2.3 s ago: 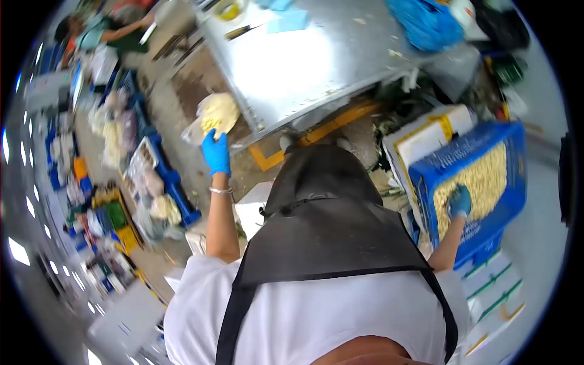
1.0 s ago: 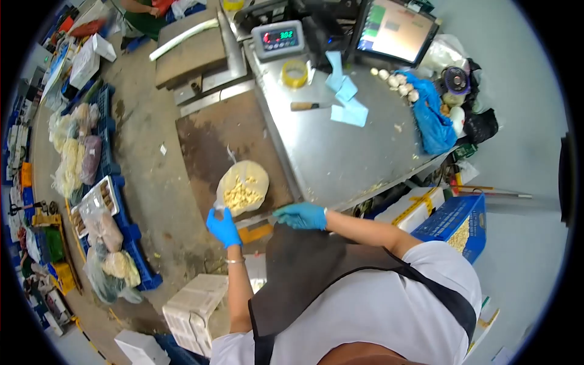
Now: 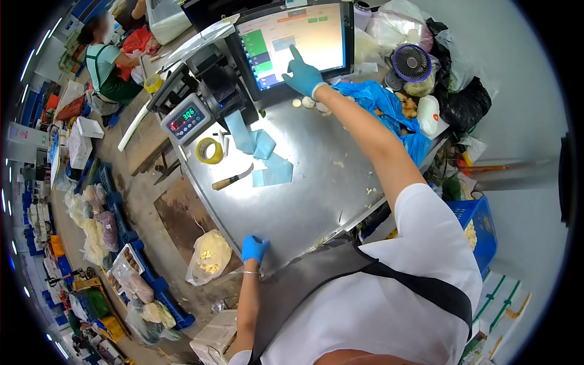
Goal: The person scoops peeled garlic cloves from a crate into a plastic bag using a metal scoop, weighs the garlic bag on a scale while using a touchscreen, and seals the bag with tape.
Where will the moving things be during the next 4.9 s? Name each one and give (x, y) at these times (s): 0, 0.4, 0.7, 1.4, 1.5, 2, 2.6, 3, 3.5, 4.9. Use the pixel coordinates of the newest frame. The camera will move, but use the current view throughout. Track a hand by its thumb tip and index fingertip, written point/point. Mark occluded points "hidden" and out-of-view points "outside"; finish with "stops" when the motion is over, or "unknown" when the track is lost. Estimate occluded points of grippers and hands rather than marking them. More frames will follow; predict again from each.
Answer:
clear plastic bag of peeled garlic: (210, 255) (210, 255) (210, 255) (210, 255) (210, 255) (210, 255) (210, 255) (210, 255) (212, 254) (269, 232)
left hand: (267, 241)/(260, 243) (266, 241)/(259, 243) (266, 242)/(259, 244) (234, 244)/(228, 243) (212, 249)/(203, 249) (196, 263)/(180, 275) (192, 261)/(181, 273) (198, 260)/(180, 270) (202, 270)/(201, 278) (236, 261)/(232, 241)
right hand: (285, 78)/(291, 73) (282, 94)/(289, 90) (285, 119)/(286, 116) (275, 64)/(274, 61) (274, 69)/(276, 66) (278, 75)/(281, 74) (277, 97)/(280, 94) (284, 147)/(277, 137) (307, 199)/(301, 184) (303, 210)/(297, 212)

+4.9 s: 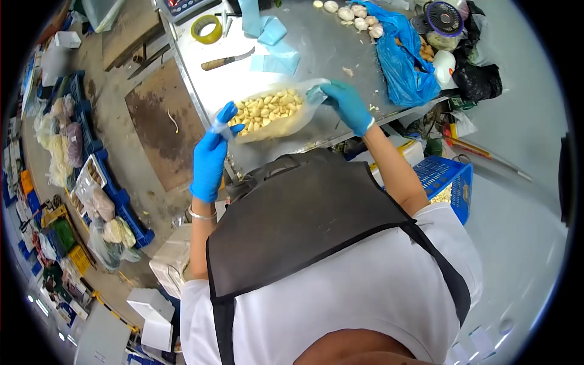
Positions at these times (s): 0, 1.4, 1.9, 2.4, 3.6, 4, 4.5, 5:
clear plastic bag of peeled garlic: (269, 113) (280, 108) (280, 106) (278, 105) (278, 111) (278, 111) (274, 113) (274, 119)
small white printed label: hidden hidden outside outside hidden (264, 90) (258, 105) hidden
left hand: (229, 134)/(228, 109) (268, 116)/(272, 125) (281, 96)/(280, 75) (295, 117)/(285, 117) unknown
right hand: (321, 90)/(310, 94) (292, 71)/(294, 71) (284, 92)/(278, 91) (287, 75)/(285, 68) unknown

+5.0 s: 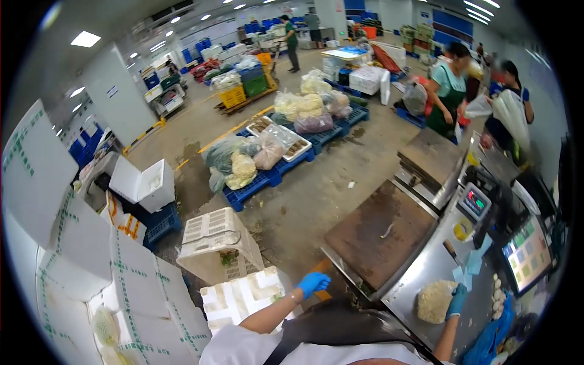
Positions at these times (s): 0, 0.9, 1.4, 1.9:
clear plastic bag of peeled garlic: (437, 301) (318, 225) (286, 181) (270, 158)
left hand: (326, 279)/(330, 281) (286, 236)/(291, 238) (284, 180)/(288, 180) (266, 158)/(270, 160)
right hand: (457, 285)/(453, 291) (314, 211)/(316, 216) (276, 171)/(279, 174) (259, 148)/(260, 151)

